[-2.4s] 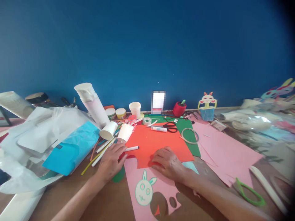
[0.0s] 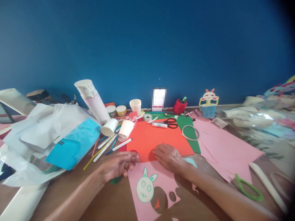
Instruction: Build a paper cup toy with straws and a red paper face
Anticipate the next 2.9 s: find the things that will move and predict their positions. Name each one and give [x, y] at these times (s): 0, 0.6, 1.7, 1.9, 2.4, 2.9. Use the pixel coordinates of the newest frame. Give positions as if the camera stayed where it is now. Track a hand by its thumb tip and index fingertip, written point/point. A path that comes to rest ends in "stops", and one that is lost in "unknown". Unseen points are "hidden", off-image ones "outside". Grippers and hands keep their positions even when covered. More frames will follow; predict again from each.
left hand: [133, 155]/[137, 155] [128, 152]/[134, 152] [141, 147]/[146, 149] [144, 143]/[152, 145] [145, 144]/[149, 145] [145, 145]/[150, 147]
right hand: [157, 155]/[155, 155] [155, 163]/[153, 154] [158, 155]/[157, 155] [157, 157]/[157, 157] [166, 133]/[164, 131] [167, 126]/[166, 123]

